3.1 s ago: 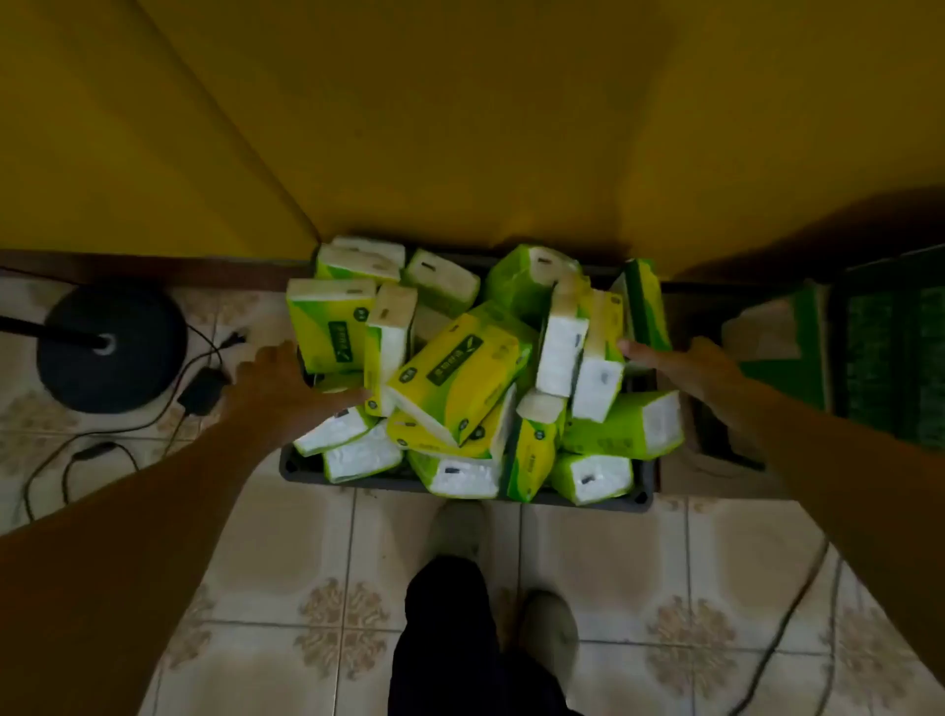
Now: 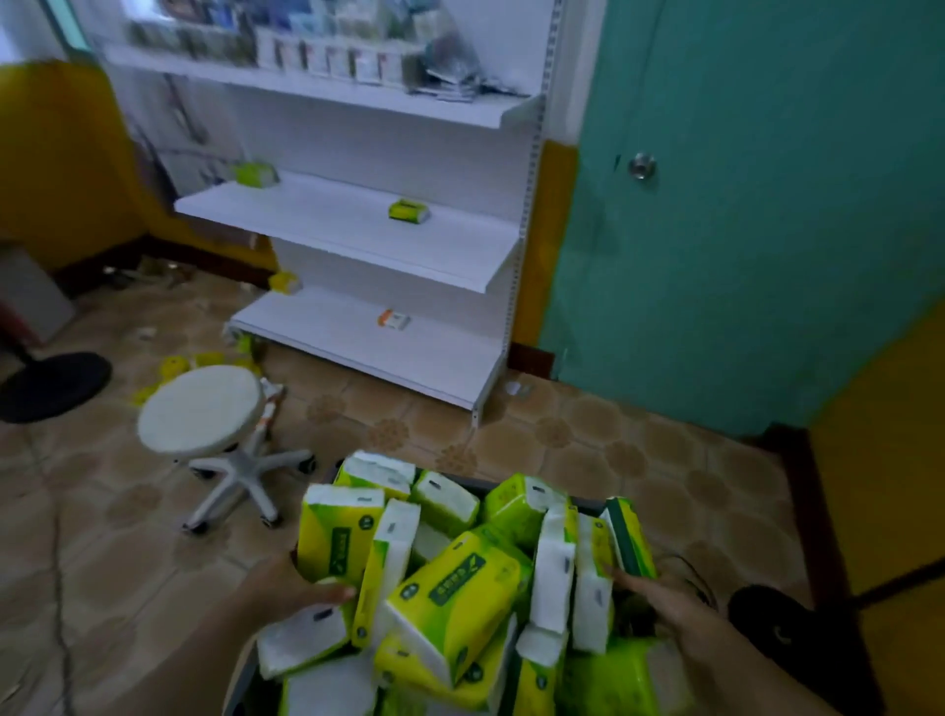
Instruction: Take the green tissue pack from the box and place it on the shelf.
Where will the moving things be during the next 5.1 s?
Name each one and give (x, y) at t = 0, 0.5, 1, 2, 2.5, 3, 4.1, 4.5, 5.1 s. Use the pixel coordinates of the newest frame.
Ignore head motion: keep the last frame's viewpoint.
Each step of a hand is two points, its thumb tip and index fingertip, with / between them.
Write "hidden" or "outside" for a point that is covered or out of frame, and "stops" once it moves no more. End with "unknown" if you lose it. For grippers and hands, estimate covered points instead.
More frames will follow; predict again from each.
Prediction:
dark plastic crate of tissue packs: (465, 613) hidden hidden (345, 297) (342, 283) (352, 286) (359, 335) (366, 372) (360, 380)

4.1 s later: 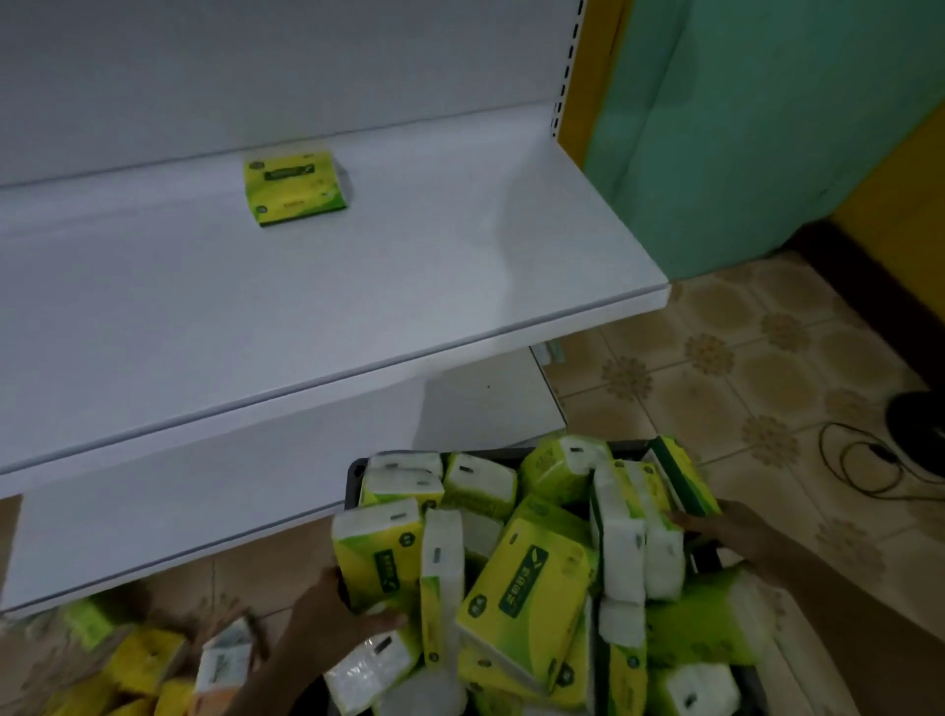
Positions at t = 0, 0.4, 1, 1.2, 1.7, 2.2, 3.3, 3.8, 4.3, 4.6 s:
dark plastic crate of tissue packs: (529, 598) (495, 569) (422, 541) (419, 540) (402, 565) (385, 649) stops
green-yellow tissue pack: (378, 554) (378, 554) (378, 554) (378, 554) (378, 554) (320, 586) (258, 543) (206, 376) (306, 262) (305, 238)
left hand: (426, 629)/(375, 574) (424, 627)/(381, 594) (368, 597)/(333, 578) (361, 595)/(329, 584) (353, 590)/(325, 559) (344, 565)/(317, 517) (264, 461)/(280, 445) (198, 388)/(186, 355) (283, 316)/(258, 287) (263, 340)/(275, 301)
right hand: (647, 510)/(665, 519) (596, 542)/(610, 542) (509, 505)/(518, 499) (504, 499)/(515, 493) (507, 489)/(514, 477) (463, 487)/(479, 457) (299, 559)/(333, 457) (286, 385)/(281, 332) (352, 272)/(354, 246) (346, 251)/(358, 239)

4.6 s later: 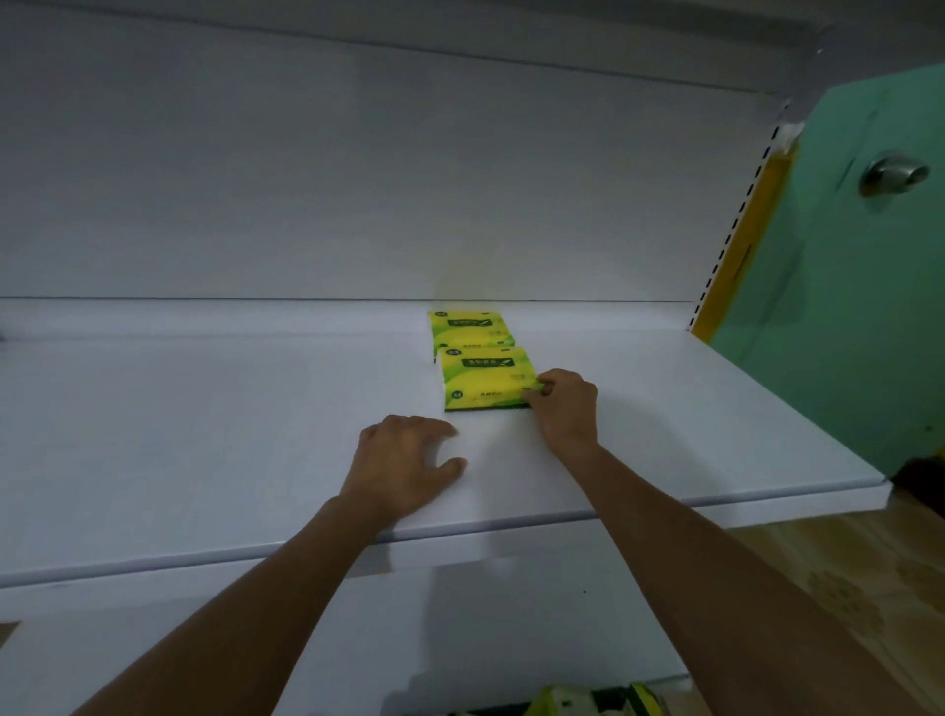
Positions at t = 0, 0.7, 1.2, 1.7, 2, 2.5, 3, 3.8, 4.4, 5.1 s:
green-yellow tissue pack: outside outside outside outside outside (492, 534) (510, 452) (494, 413) stops
left hand: (467, 461)/(457, 429) (466, 624)/(440, 520) outside outside outside/(479, 707) (498, 688)/(431, 541) (477, 516)/(445, 461) (448, 543)/(449, 489) (478, 616)/(449, 514) outside
right hand: (526, 394)/(535, 386) (541, 541)/(535, 497) outside outside outside/(523, 650) (567, 564)/(543, 488) (557, 481)/(562, 444) (536, 445)/(555, 438) (563, 495)/(569, 472) outside

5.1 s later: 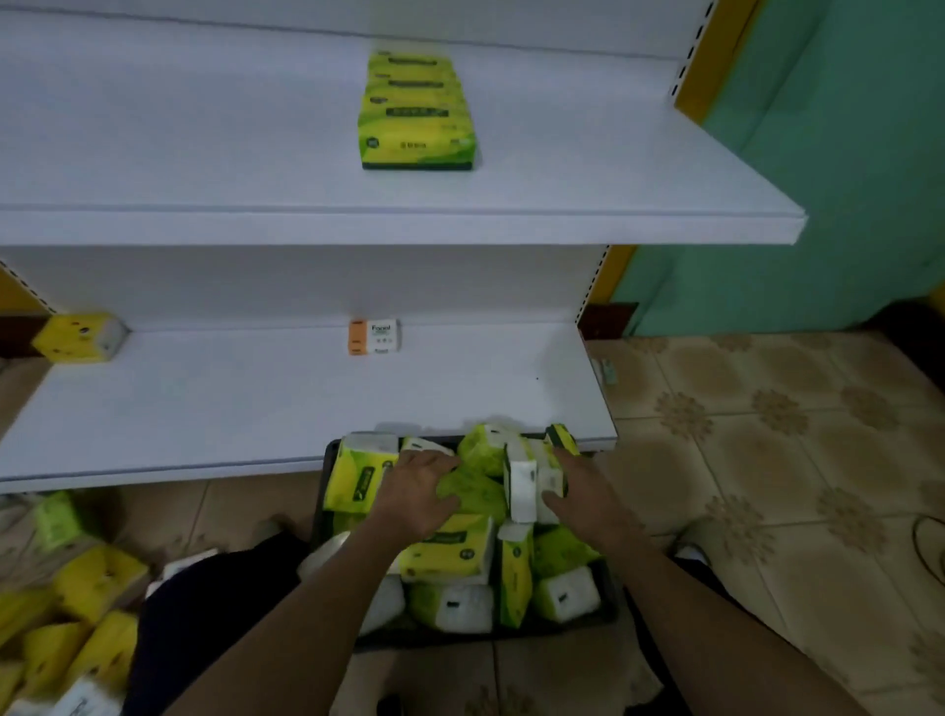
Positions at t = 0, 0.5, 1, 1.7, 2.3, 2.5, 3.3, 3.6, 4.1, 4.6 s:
green-yellow tissue pack with white side: (520, 480) (515, 456) (465, 418) (549, 115) (555, 101) (526, 90) (492, 70) stops
left hand: (462, 496)/(459, 453) (483, 516)/(480, 476) (462, 484)/(460, 449) (478, 209)/(483, 156) (458, 198)/(460, 184) (458, 192)/(461, 180) (468, 195)/(461, 176) (467, 197)/(461, 175) (466, 195)/(458, 181) (478, 216)/(468, 198)
right hand: (540, 491)/(553, 441) (500, 468)/(531, 455) (499, 456)/(491, 420) (579, 149)/(586, 111) (579, 127)/(590, 100) (558, 110)/(572, 88) (503, 111)/(513, 69) (490, 105)/(489, 82) (456, 103)/(452, 100) (548, 190)/(536, 178)

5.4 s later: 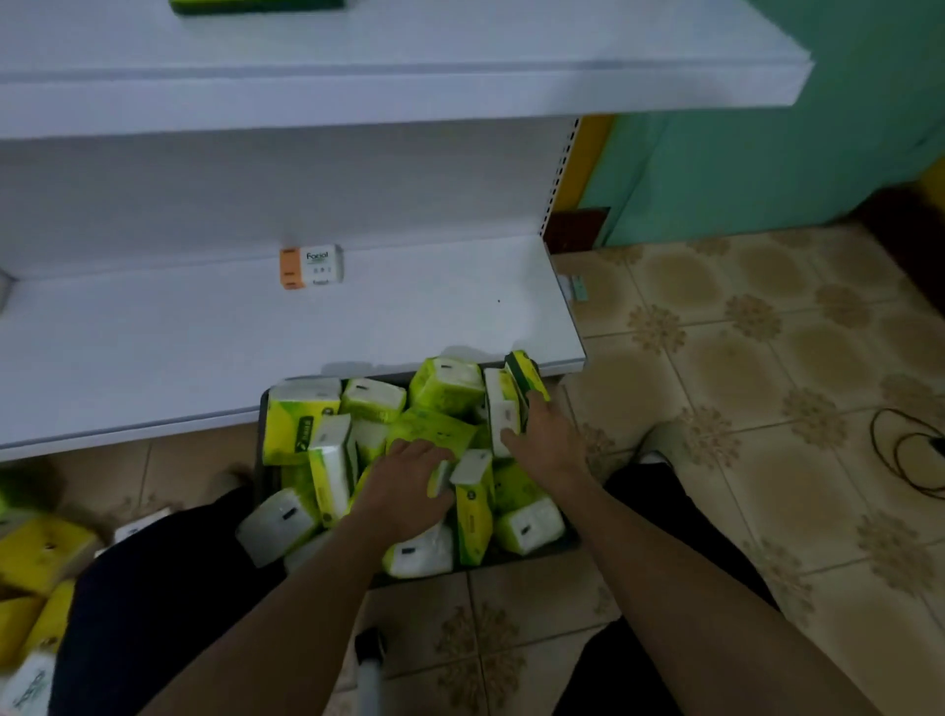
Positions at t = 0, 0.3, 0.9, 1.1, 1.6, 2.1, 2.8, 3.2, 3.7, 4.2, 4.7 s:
green-yellow tissue pack with white side: (502, 409) (499, 384) (428, 345) (418, 289) outside outside outside stops
green-yellow tissue pack: (332, 465) (332, 465) (332, 465) (332, 465) (332, 465) (332, 465) (332, 465) (332, 465) (332, 465) (328, 450) (305, 388)
left hand: (454, 487)/(450, 448) (459, 464)/(460, 427) (415, 382)/(378, 302) (390, 372)/(366, 288) (396, 113)/outside (361, 25)/(358, 11) (368, 33)/(361, 8) (356, 23)/(361, 3) (339, 374)/(342, 312) (366, 499)/(356, 467) (307, 413)/(292, 369)
right hand: (504, 426)/(529, 395) (485, 402)/(518, 398) (467, 386)/(455, 336) (443, 330)/(461, 278) (490, 44)/outside outside outside outside (483, 298)/(491, 242) (444, 474)/(453, 440) (364, 468)/(371, 377)

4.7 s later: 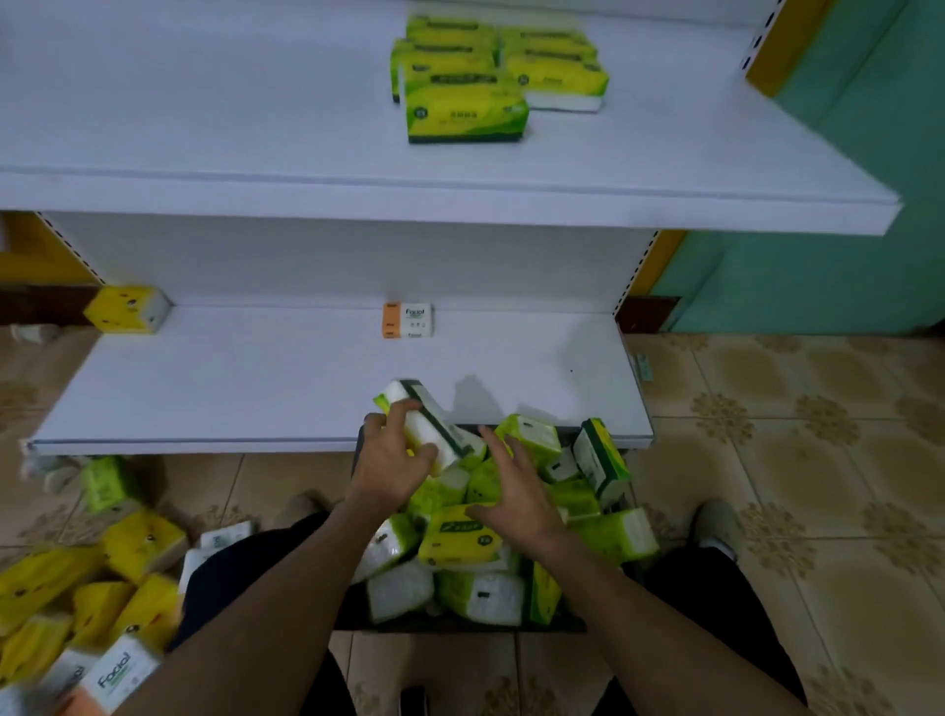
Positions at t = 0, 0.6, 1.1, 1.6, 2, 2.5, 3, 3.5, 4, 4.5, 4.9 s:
green-yellow tissue pack: (425, 424) (510, 255) (626, 81) (576, 108) stops
green-yellow tissue pack: (461, 537) (461, 537) (461, 537) (461, 537) (461, 537) (461, 537) (456, 532) (461, 487) (418, 186) (450, 42) (453, 9)
left hand: (432, 444)/(422, 406) (474, 326)/(440, 223) (527, 137)/(522, 76) (431, 153)/(401, 91) (435, 173)/(416, 114) (391, 402)/(392, 357) (443, 557)/(433, 538) (456, 536)/(441, 488) (377, 273)/(376, 191) (374, 120)/(366, 111) (384, 125)/(373, 92)
right hand: (468, 502)/(483, 423) (562, 261)/(556, 255) (623, 135)/(673, 65) (597, 143)/(621, 106) (608, 147)/(642, 92) (533, 313)/(551, 252) (482, 531)/(494, 503) (505, 479)/(488, 461) (448, 236)/(463, 173) (483, 42)/(495, 13) (479, 13)/outside

